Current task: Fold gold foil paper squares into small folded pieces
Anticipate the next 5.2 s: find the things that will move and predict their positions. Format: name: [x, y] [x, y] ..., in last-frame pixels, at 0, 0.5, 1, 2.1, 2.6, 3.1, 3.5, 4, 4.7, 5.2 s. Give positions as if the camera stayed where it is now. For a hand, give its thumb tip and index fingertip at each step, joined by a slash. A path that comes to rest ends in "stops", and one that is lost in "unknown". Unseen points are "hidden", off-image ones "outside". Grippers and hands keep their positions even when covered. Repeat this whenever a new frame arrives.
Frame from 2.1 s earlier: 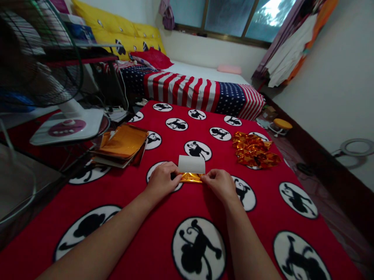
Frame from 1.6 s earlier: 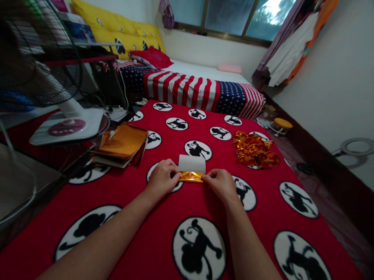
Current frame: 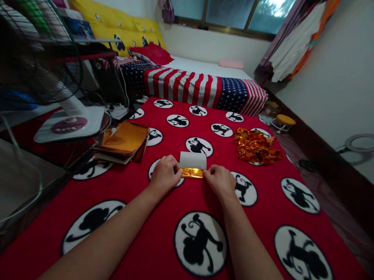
left hand: [178, 168]/[177, 172] [182, 170]/[188, 168] [180, 169]/[180, 164] [193, 173]/[190, 172] [192, 174]/[192, 171] [190, 176]/[195, 170] [191, 176]/[195, 171] [189, 177]/[195, 170] [193, 176]/[193, 171] [180, 176]/[191, 173]
right hand: [207, 170]/[208, 176] [207, 171]/[208, 176] [206, 171]/[208, 176] [206, 173]/[208, 177] [208, 173]/[209, 177] [205, 171]/[207, 172] [194, 175]/[196, 175] [201, 177]/[204, 179] [205, 179]/[208, 179] [205, 179]/[209, 177]

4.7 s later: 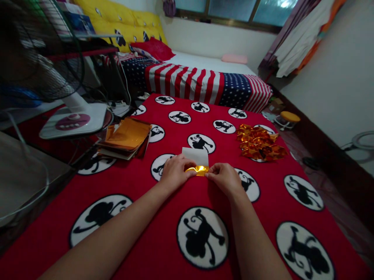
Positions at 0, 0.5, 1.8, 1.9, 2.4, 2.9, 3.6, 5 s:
gold foil paper square with white back: [196, 162] [195, 162] [194, 152] [194, 152] [197, 152] [195, 154] [194, 151] [196, 150]
left hand: [195, 172]/[196, 167] [182, 172]/[193, 169] [190, 159]/[189, 158] [190, 159]/[189, 158] [194, 161]/[192, 160] [193, 160]/[191, 162] [191, 156]/[187, 159] [186, 154]/[181, 164]
right hand: [208, 175]/[210, 176] [207, 175]/[211, 173] [203, 162]/[209, 164] [202, 162]/[206, 162] [196, 162]/[198, 159] [200, 160]/[198, 159] [186, 161]/[189, 170] [204, 159]/[205, 168]

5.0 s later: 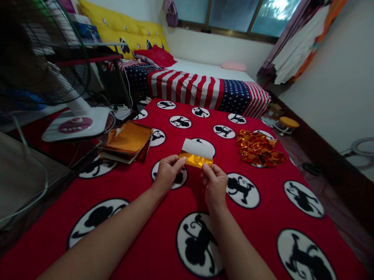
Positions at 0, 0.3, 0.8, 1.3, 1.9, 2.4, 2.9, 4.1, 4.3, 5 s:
gold foil paper square with white back: [196, 155] [204, 158] [194, 155] [194, 159] [195, 157] [197, 160] [195, 162] [191, 177] [190, 176] [191, 173]
left hand: [186, 159]/[181, 169] [173, 150]/[174, 160] [189, 161]/[187, 164] [186, 160]/[186, 169] [186, 159]/[185, 168] [183, 162]/[182, 145] [187, 161]/[187, 159] [189, 170]/[190, 160] [189, 172]/[190, 158] [188, 166]/[187, 164]
right hand: [204, 164]/[205, 173] [214, 163]/[214, 170] [201, 166]/[199, 169] [201, 166]/[200, 170] [200, 166]/[199, 171] [205, 163]/[212, 155] [225, 160]/[208, 161] [202, 169]/[201, 165] [197, 173]/[199, 162] [199, 169]/[198, 165]

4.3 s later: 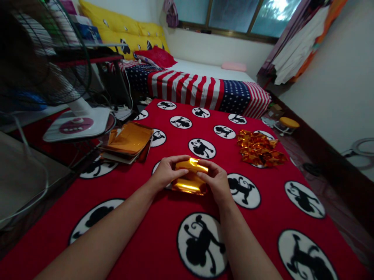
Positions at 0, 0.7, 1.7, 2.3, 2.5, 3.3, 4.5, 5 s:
left hand: [189, 172]/[190, 158] [188, 167]/[188, 164] [188, 168]/[189, 165] [187, 166]/[188, 166] [187, 166]/[188, 166] [186, 165]/[188, 166] [184, 163]/[182, 162] [183, 163]/[182, 162]
right hand: [198, 173]/[199, 163] [200, 169]/[199, 165] [203, 168]/[200, 168] [202, 167]/[205, 163] [202, 167]/[207, 159] [202, 168]/[204, 167] [204, 167]/[206, 167] [205, 167]/[206, 167]

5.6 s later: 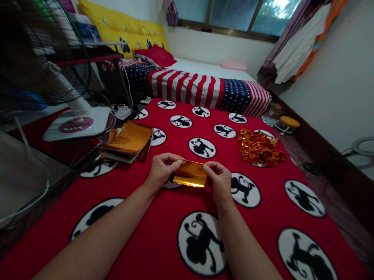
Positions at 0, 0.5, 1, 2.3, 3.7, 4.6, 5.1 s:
gold foil paper square with white back: [191, 173] [190, 174] [190, 175] [191, 177] stops
left hand: [183, 162]/[181, 162] [183, 162]/[178, 164] [186, 163]/[183, 158] [189, 167]/[189, 167] [194, 171]/[192, 169] [189, 166]/[186, 168] [190, 166]/[188, 167]
right hand: [204, 166]/[205, 167] [204, 166]/[205, 167] [203, 167]/[204, 167] [198, 169]/[200, 165] [199, 169]/[198, 174] [202, 168]/[202, 172] [202, 168]/[201, 171]

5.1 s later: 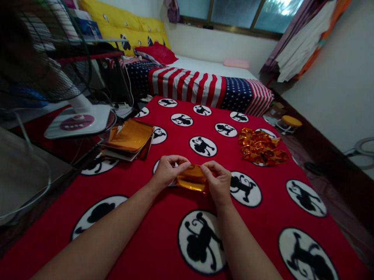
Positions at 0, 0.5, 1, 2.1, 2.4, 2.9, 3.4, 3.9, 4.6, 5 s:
left hand: [191, 165]/[189, 165] [190, 165]/[190, 166] [191, 166]/[191, 168] [195, 172]/[191, 161] [192, 169]/[188, 158] [192, 169]/[187, 158] [191, 168]/[184, 155] [188, 166]/[181, 154] [190, 162]/[187, 164] [189, 163]/[187, 164]
right hand: [203, 167]/[202, 170] [200, 169]/[200, 171] [197, 169]/[199, 173] [196, 169]/[198, 173] [193, 170]/[197, 166] [194, 170]/[202, 160] [196, 170]/[205, 160] [198, 169]/[201, 165] [203, 166]/[203, 167] [203, 166]/[203, 168]

